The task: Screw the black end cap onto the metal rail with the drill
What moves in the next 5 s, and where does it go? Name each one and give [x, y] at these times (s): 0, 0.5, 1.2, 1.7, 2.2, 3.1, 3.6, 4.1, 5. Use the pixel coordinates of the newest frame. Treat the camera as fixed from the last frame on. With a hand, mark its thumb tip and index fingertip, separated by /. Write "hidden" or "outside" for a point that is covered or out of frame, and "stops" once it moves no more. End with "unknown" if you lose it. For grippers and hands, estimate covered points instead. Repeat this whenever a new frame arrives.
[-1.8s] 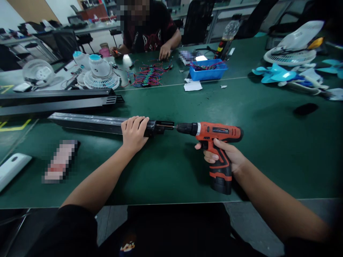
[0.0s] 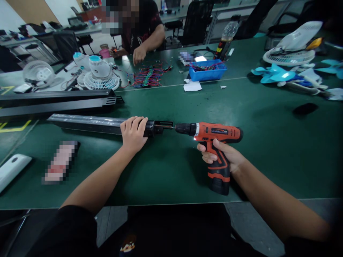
orange and black cordless drill: [215, 144] [215, 144] [215, 144] [215, 144] [214, 143] [221, 141] [213, 143] [213, 143] [194, 132]
long metal rail with black end cap: [110, 125] [110, 125] [110, 125] [110, 125] [110, 125] [112, 124] [114, 125] [115, 126] [117, 125]
left hand: [144, 130]/[148, 119] [144, 130]/[148, 119] [144, 130]/[148, 119] [144, 130]/[148, 118] [145, 131]/[149, 119] [145, 131]/[150, 121] [146, 134]/[152, 122] [149, 136]/[153, 122] [152, 134]/[154, 118]
right hand: [212, 140]/[200, 140] [213, 140]/[201, 141] [212, 140]/[202, 142] [212, 140]/[201, 142] [209, 138]/[201, 142] [218, 137]/[205, 140] [210, 137]/[198, 143] [209, 137]/[198, 142] [198, 120]/[180, 123]

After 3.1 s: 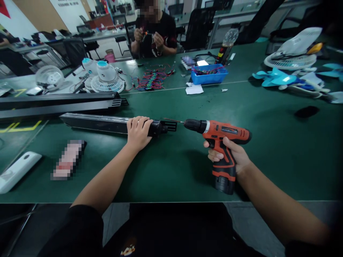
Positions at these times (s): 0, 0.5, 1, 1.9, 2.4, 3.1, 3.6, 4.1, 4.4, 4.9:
orange and black cordless drill: [222, 142] [215, 144] [214, 143] [196, 133] [196, 132] [194, 132] [193, 131] [192, 132] [196, 133] [213, 136]
long metal rail with black end cap: [117, 124] [119, 126] [120, 126] [123, 125] [123, 127] [120, 130] [124, 129] [123, 129] [123, 129] [120, 126]
left hand: [148, 132]/[153, 122] [149, 134]/[155, 123] [152, 137]/[156, 123] [155, 134]/[157, 119] [153, 134]/[156, 123] [155, 145]/[156, 130] [150, 142]/[148, 150] [133, 124]/[143, 125] [133, 124]/[144, 125] [134, 120]/[143, 121]
right hand: [219, 138]/[207, 141] [212, 138]/[200, 144] [211, 137]/[200, 143] [199, 121]/[183, 124] [196, 121]/[186, 123] [197, 117]/[187, 119] [195, 118]/[187, 121] [193, 119]/[186, 124] [198, 120]/[189, 123] [217, 124]/[206, 125]

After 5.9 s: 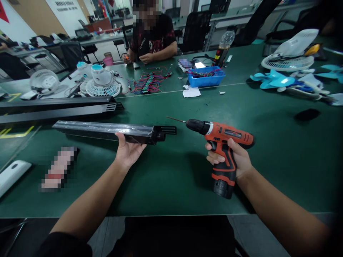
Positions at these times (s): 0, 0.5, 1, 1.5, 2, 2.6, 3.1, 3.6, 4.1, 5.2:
orange and black cordless drill: [223, 144] [225, 147] [222, 150] [220, 150] [221, 149] [220, 149] [220, 144] [216, 140] [215, 141] [213, 143]
long metal rail with black end cap: [114, 132] [113, 131] [113, 130] [113, 130] [113, 130] [112, 130] [110, 130] [107, 128] stops
right hand: [227, 139]/[210, 139] [234, 145]/[213, 144] [224, 153]/[207, 143] [222, 153]/[206, 147] [221, 152]/[207, 147] [221, 153]/[206, 152] [223, 149]/[204, 142] [214, 146]/[199, 141] [211, 148]/[195, 140] [220, 143]/[198, 146]

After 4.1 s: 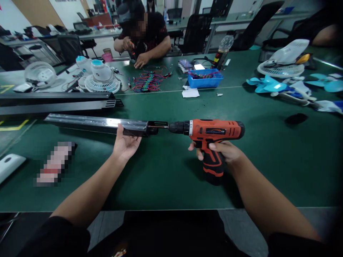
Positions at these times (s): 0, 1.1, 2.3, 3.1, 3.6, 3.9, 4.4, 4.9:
orange and black cordless drill: [211, 139] [210, 141] [210, 144] stops
right hand: [208, 146]/[193, 138] [216, 141]/[195, 144] [207, 145]/[195, 151] [202, 147]/[194, 152] [207, 149]/[191, 146] [210, 147]/[195, 149] [211, 148]/[195, 146] [205, 148]/[194, 151]

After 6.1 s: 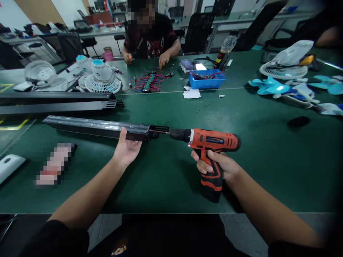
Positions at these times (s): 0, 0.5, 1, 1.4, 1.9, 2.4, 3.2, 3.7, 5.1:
right hand: [207, 152]/[197, 157] [212, 157]/[197, 161] [209, 156]/[195, 156] [203, 154]/[194, 153] [200, 151]/[194, 153] [207, 159]/[193, 154] stops

